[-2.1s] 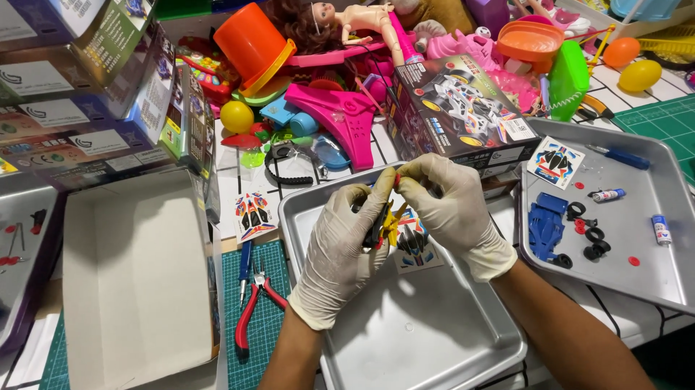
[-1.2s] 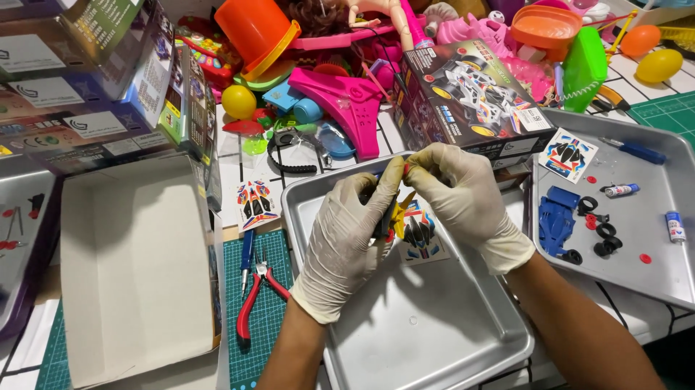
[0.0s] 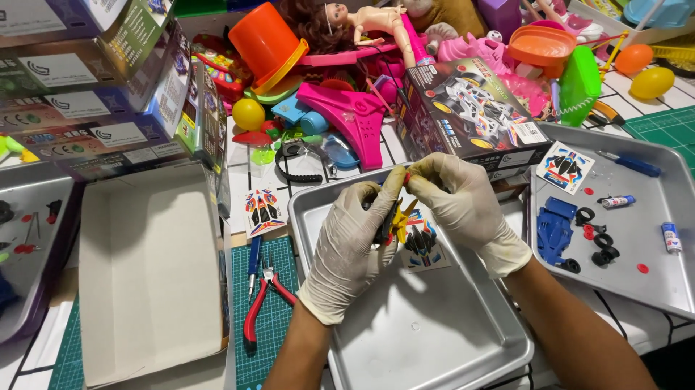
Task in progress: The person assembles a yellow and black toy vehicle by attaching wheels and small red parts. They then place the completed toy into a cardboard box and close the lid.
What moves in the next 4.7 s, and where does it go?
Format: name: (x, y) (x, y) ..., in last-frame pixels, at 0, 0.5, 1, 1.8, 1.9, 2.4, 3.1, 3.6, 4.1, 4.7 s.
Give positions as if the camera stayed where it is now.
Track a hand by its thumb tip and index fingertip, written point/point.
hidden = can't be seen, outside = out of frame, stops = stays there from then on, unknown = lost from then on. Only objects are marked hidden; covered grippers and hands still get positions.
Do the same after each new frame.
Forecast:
yellow and black toy car: (395, 222) (328, 191) (341, 199) (450, 137) (444, 139) (431, 148) (402, 173) (394, 185) (394, 186) (397, 207)
printed cardboard box lid: (152, 274) (152, 274) (152, 274) (152, 274) (152, 274) (152, 274) (152, 274) (154, 278) (160, 282) (147, 304)
colorful car sticker sheet: (421, 242) (421, 242) (421, 242) (421, 242) (421, 242) (388, 233) (376, 235) stops
left hand: (393, 230)/(401, 167) (353, 191)/(311, 168) (346, 182)/(313, 164) (372, 201)/(372, 176) (414, 241)/(414, 216) (386, 263)/(373, 252) (205, 379)/(194, 347) (222, 363)/(217, 356) (230, 367)/(220, 349) (354, 273)/(329, 226)
right hand: (404, 181)/(403, 178) (409, 176)/(404, 163) (391, 203)/(383, 167) (448, 138)/(452, 103) (449, 140)/(456, 106) (449, 154)/(444, 108) (414, 174)/(413, 128) (405, 190)/(408, 136) (410, 190)/(404, 140) (408, 216)/(389, 163)

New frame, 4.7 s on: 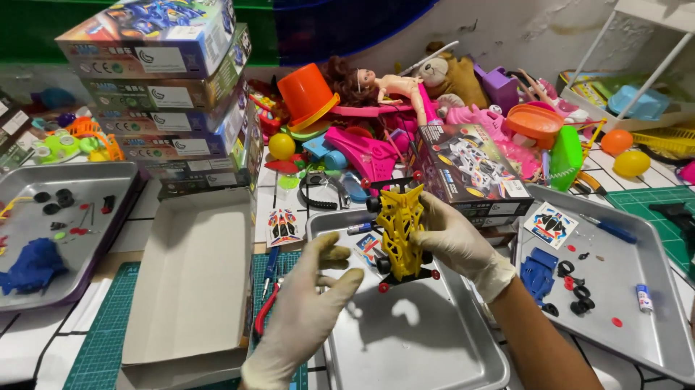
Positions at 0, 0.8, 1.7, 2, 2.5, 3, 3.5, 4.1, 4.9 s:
yellow and black toy car: (400, 231) (307, 220) (156, 285) (162, 290) (152, 271) (197, 296) (192, 306) (188, 297) (186, 299)
printed cardboard box lid: (193, 275) (193, 275) (193, 275) (204, 271) (255, 233) (319, 220) (317, 239) (293, 258) (293, 264)
left hand: (360, 272)/(343, 236) (298, 233)/(283, 207) (131, 289)/(125, 267) (137, 293)/(137, 275) (122, 277)/(119, 258) (190, 293)/(175, 278) (157, 289)/(136, 277) (227, 336)/(227, 311) (218, 337)/(210, 345)
right hand: (408, 237)/(396, 195) (387, 249)/(377, 227) (320, 278)/(286, 247) (259, 296)/(249, 280) (340, 244)/(328, 228) (402, 235)/(387, 221) (401, 249)/(383, 231) (380, 263)/(359, 242) (381, 269)/(361, 246)

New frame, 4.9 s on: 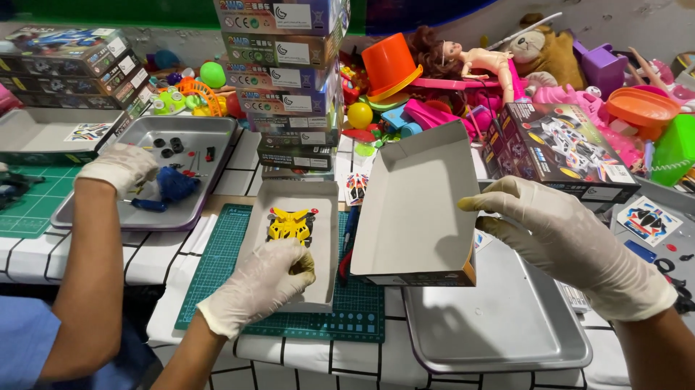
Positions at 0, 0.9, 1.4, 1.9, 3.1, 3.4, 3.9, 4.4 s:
printed cardboard box lid: (415, 206) (410, 217) (408, 221) (410, 221) (408, 222) (397, 224) (316, 214) (292, 230)
cardboard box base: (291, 246) (291, 246) (291, 246) (291, 246) (291, 246) (291, 246) (291, 246) (261, 310)
left hand: (312, 275)/(305, 281) (307, 273)/(299, 272) (306, 270)/(302, 272) (307, 267)/(301, 268) (305, 255)/(297, 254) (347, 328)/(334, 251) (307, 292)/(305, 286) (293, 318)/(283, 309)
right hand: (479, 229)/(464, 204) (472, 234)/(456, 213) (470, 237)/(454, 217) (472, 239)/(456, 219) (470, 238)/(453, 220) (439, 240)/(426, 217) (365, 217)/(345, 163) (333, 233)/(317, 189)

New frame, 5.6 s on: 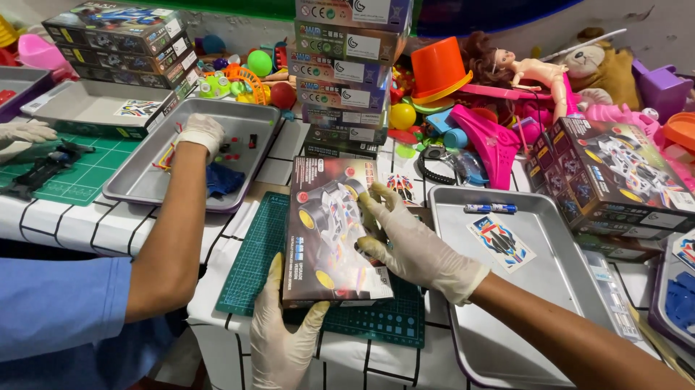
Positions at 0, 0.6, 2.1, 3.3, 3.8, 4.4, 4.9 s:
left hand: (326, 302)/(274, 258) (303, 266)/(270, 237) (298, 175)/(299, 179) (303, 171)/(304, 177) (303, 172)/(305, 176) (305, 170)/(306, 169) (307, 166)/(309, 171)
right hand: (360, 242)/(360, 190) (355, 226)/(376, 175) (355, 185)/(364, 164) (358, 178)/(361, 162) (356, 179)/(356, 164) (356, 179)/(366, 165) (362, 166)/(363, 165)

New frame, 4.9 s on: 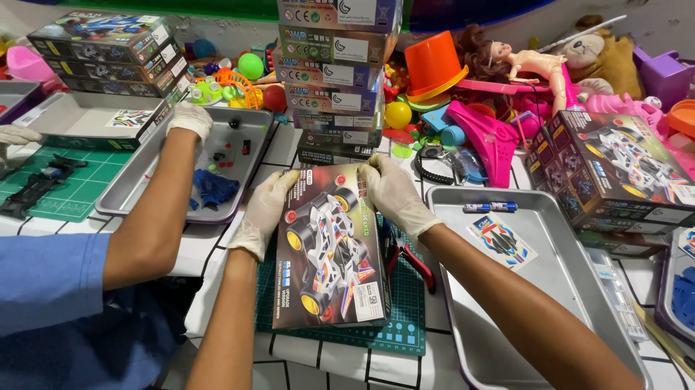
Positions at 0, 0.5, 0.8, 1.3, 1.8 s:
left hand: (301, 172)/(304, 176) (296, 169)/(303, 170) (302, 176)/(304, 175) (312, 191)/(297, 181) (345, 307)/(317, 245)
right hand: (357, 169)/(359, 167) (358, 168)/(357, 167) (360, 165)/(361, 165) (362, 178)/(367, 179) (363, 274)/(359, 211)

